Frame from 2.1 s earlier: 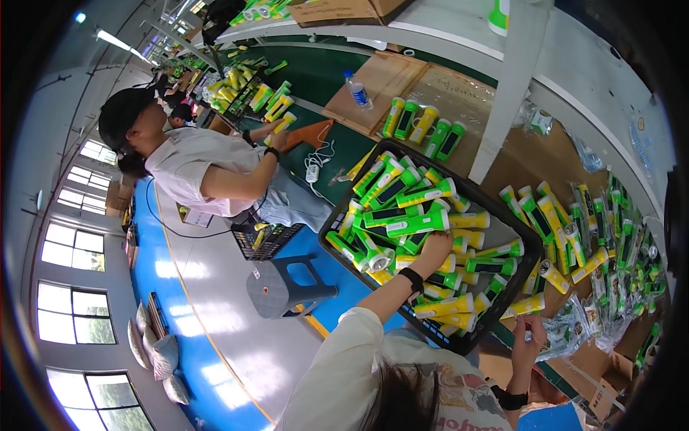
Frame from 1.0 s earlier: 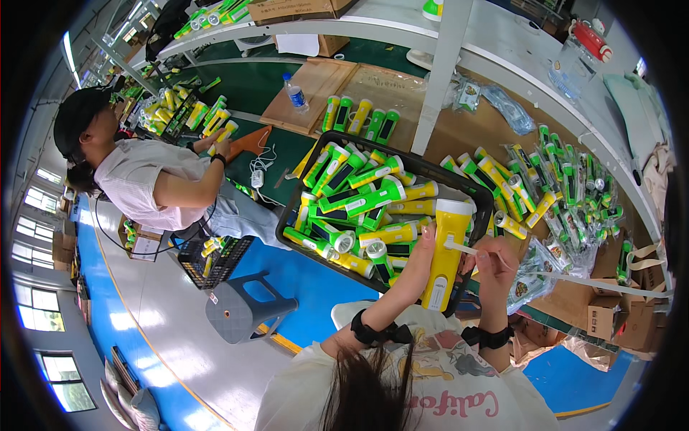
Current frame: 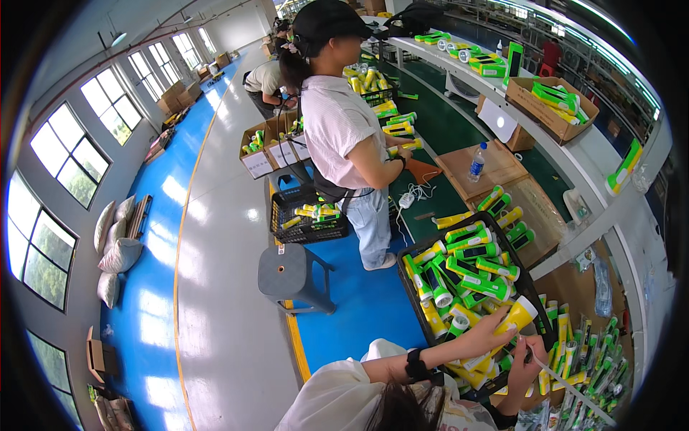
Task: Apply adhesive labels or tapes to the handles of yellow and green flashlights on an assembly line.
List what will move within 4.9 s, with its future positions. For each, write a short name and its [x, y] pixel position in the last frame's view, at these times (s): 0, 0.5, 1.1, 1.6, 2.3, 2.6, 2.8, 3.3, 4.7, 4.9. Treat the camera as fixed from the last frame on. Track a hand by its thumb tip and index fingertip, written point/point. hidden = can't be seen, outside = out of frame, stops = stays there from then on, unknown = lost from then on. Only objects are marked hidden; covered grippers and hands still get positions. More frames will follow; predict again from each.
white adhesive label strip: [562, 383] [566, 420] outside [613, 393] [577, 426] [590, 397] [593, 384] [569, 403] [577, 398] [580, 396]
yellow and green flashlight: [504, 329] [495, 336] [545, 379] [587, 351] [574, 379] stops
yellow and green flashlight: hidden hidden hidden hidden [586, 330] [591, 332] [593, 333] [588, 344] [564, 343] [560, 341]
left hand: [514, 333]/[511, 305] [510, 332]/[505, 328] [514, 370]/[524, 355] [491, 353]/[501, 340] [543, 328]/[539, 345] [542, 320]/[542, 345] [543, 323]/[547, 346] [539, 342]/[538, 351] [551, 336]/[546, 342] [549, 334]/[543, 341]
right hand: [523, 339]/[522, 347] [494, 388]/[502, 388] [544, 396]/[552, 403] [589, 361]/[601, 362] [581, 366]/[580, 365] [561, 366]/[555, 369] [556, 369]/[552, 368] [541, 364]/[538, 365] [571, 380]/[560, 380] [574, 371]/[564, 372]

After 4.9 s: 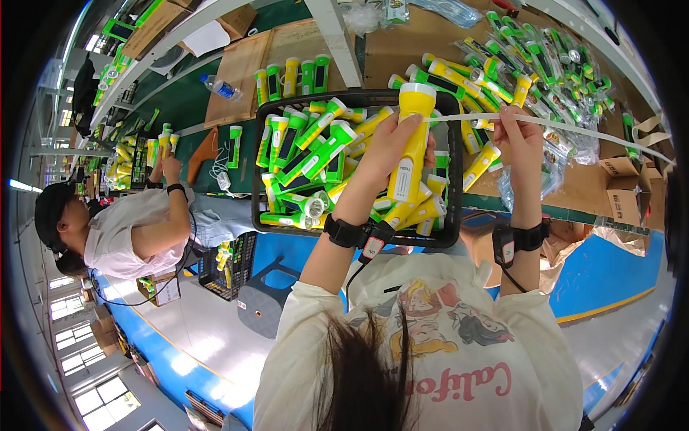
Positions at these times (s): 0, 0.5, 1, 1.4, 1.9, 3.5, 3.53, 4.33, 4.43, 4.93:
white adhesive label strip: [549, 123] [560, 123] [559, 150] [531, 186] hidden [575, 166] [576, 175] [549, 146] [552, 143] [558, 145]
yellow and green flashlight: [410, 142] [417, 143] [420, 143] [440, 138] [476, 123] [468, 83] stops
yellow and green flashlight: hidden hidden hidden hidden hidden [422, 135] [422, 133] [401, 167] [406, 169] [433, 173]
left hand: [419, 118]/[426, 128] [422, 122]/[431, 127] [428, 124]/[431, 124] [450, 126]/[445, 126] [484, 123]/[475, 116] [421, 148]/[413, 138] [420, 147]/[413, 137] [385, 150]/[412, 151] [393, 148]/[415, 148] [412, 147]/[438, 142]
right hand: [504, 109]/[495, 121] [507, 114]/[497, 126] [514, 124]/[508, 132] [537, 169]/[533, 176] [635, 270]/[621, 268] [513, 146]/[514, 150] [514, 148]/[514, 152] [464, 148]/[481, 142] [473, 148]/[483, 142] [487, 161]/[491, 150]

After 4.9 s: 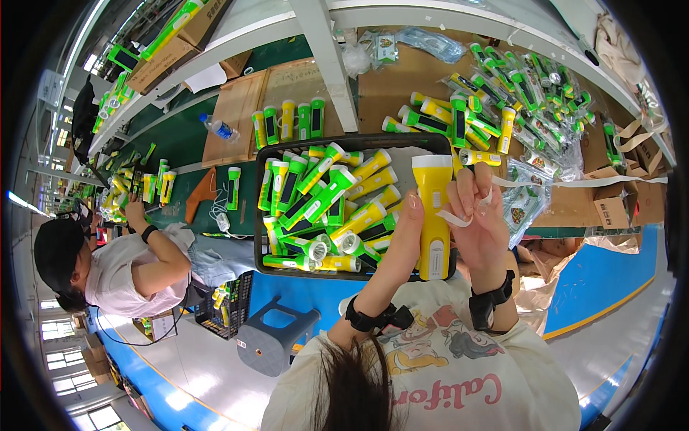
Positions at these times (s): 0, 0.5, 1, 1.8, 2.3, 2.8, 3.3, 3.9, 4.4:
white adhesive label strip: [544, 184] [538, 190] [531, 182] [530, 203] [532, 195] [531, 200] [530, 200] [526, 180] [548, 182]
yellow and green flashlight: [434, 217] [433, 220] [412, 216] [413, 214] [412, 210] [410, 209] [407, 210] [399, 221] [428, 210]
left hand: [415, 195]/[436, 186] [431, 206]/[439, 194] [401, 196]/[420, 189] [397, 206]/[413, 184] [423, 206]/[410, 185] [399, 206]/[412, 181] [397, 204]/[406, 183] [383, 200]/[409, 194] [441, 200]/[433, 183]
right hand: [484, 207]/[486, 194] [455, 220]/[478, 205] [460, 199]/[481, 183] [451, 201]/[487, 184] [443, 194]/[478, 179] [445, 197]/[482, 180] [441, 194]/[474, 177] [477, 182]/[474, 191] [498, 200]/[501, 204]

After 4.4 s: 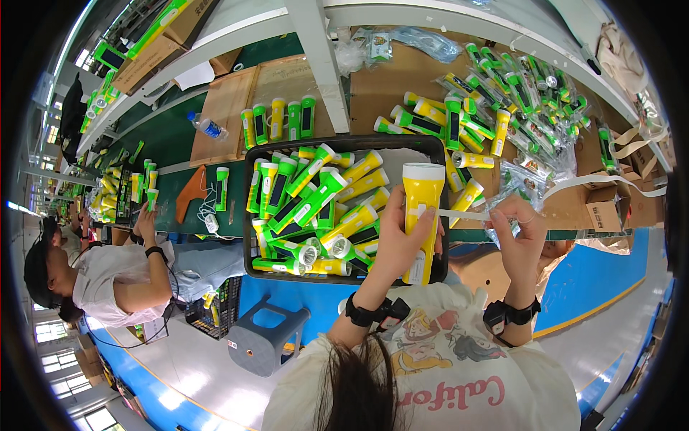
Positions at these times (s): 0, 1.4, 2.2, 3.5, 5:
white adhesive label strip: [544, 196] [572, 231] [555, 219] [541, 207] [560, 213]
yellow and green flashlight: [421, 223] [442, 150] stops
yellow and green flashlight: hidden [356, 172] [409, 207] [417, 244] [433, 116]
left hand: [434, 211]/[426, 192] [365, 192]/[366, 182] [402, 177]/[419, 182] [408, 214]/[423, 207] [431, 153]/[425, 141]
right hand: [492, 213]/[495, 217] [494, 224]/[499, 228] [497, 213]/[496, 215] [458, 223]/[455, 226] [496, 196]/[502, 192]

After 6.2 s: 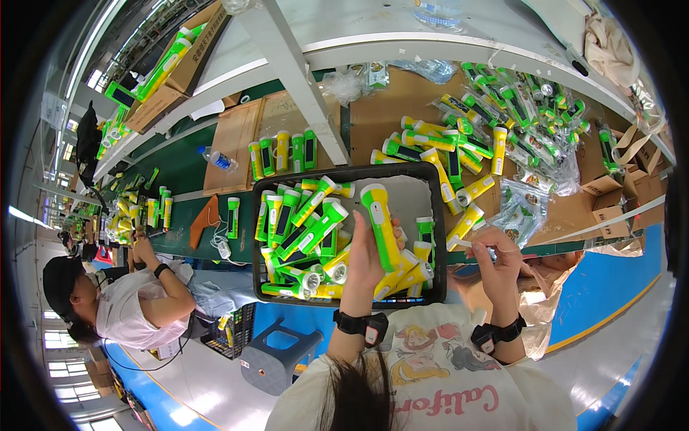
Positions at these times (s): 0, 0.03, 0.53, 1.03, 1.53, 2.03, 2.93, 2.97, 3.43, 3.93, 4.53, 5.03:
white adhesive label strip: [554, 241] [553, 242] [541, 239] [528, 237] [519, 237] [526, 219] [551, 248] [553, 249] [582, 232] [583, 222] [557, 260] [538, 245]
yellow and green flashlight: [381, 227] [378, 230] [396, 258] [403, 263] [393, 260] [398, 257] [440, 239] [446, 237] [437, 135] [427, 142] stops
yellow and green flashlight: hidden hidden hidden hidden hidden hidden hidden hidden hidden [376, 233] [377, 210] [401, 247]
left hand: [360, 215]/[388, 212] [358, 219]/[387, 216] [386, 236]/[405, 239] [383, 242]/[410, 240] [392, 249]/[398, 240] [383, 237]/[407, 234] [448, 227]/[442, 217] [452, 222]/[445, 212] [456, 147]/[433, 138] [378, 228]/[375, 218] [377, 208]/[370, 209] [379, 221]/[409, 216]
right hand: [474, 246]/[475, 249] [470, 248]/[470, 251] [447, 253]/[448, 256] [425, 258]/[425, 261] [417, 248]/[418, 253] [444, 231]/[446, 239] [464, 247]/[464, 243] [467, 248]/[467, 243] [508, 221]/[510, 224] [508, 216]/[508, 220] [489, 231]/[494, 225] [458, 232]/[468, 226]

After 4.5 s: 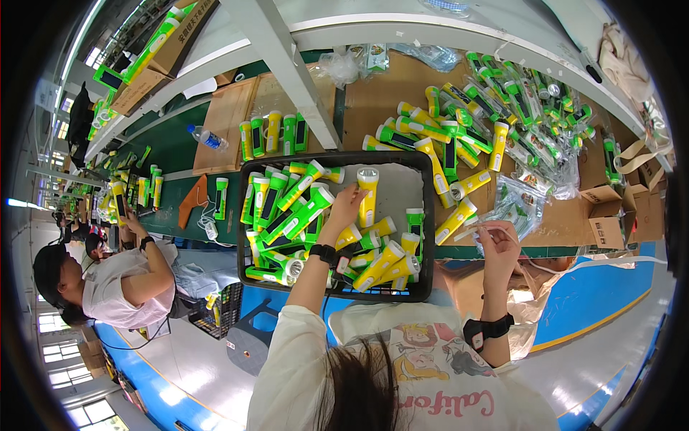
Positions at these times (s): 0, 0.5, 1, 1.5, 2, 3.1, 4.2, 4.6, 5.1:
white adhesive label strip: [549, 269] [531, 254] [508, 256] [512, 262] [510, 238] [565, 234] [548, 130] [542, 238] [505, 196]
yellow and green flashlight: [367, 197] [387, 240] [365, 254] [380, 246] [378, 248] [454, 189] [492, 140] [500, 149] [500, 149]
green flashlight with white rim: hidden hidden hidden hidden hidden [384, 201] [385, 201] [398, 210] [386, 244]
left hand: [368, 195]/[361, 195] [366, 212]/[397, 209] [336, 241]/[362, 224] [377, 254]/[367, 216] [354, 233]/[375, 219] [438, 175]/[441, 168] [380, 193]/[386, 191] [392, 197]/[403, 190] [379, 228]/[392, 210]
right hand: [482, 231]/[487, 225] [448, 231]/[459, 225] [407, 242]/[421, 233] [405, 240]/[421, 232] [413, 226]/[413, 223] [459, 214]/[480, 189] [496, 126]/[497, 125] [439, 204]/[436, 201] [412, 230]/[411, 228]

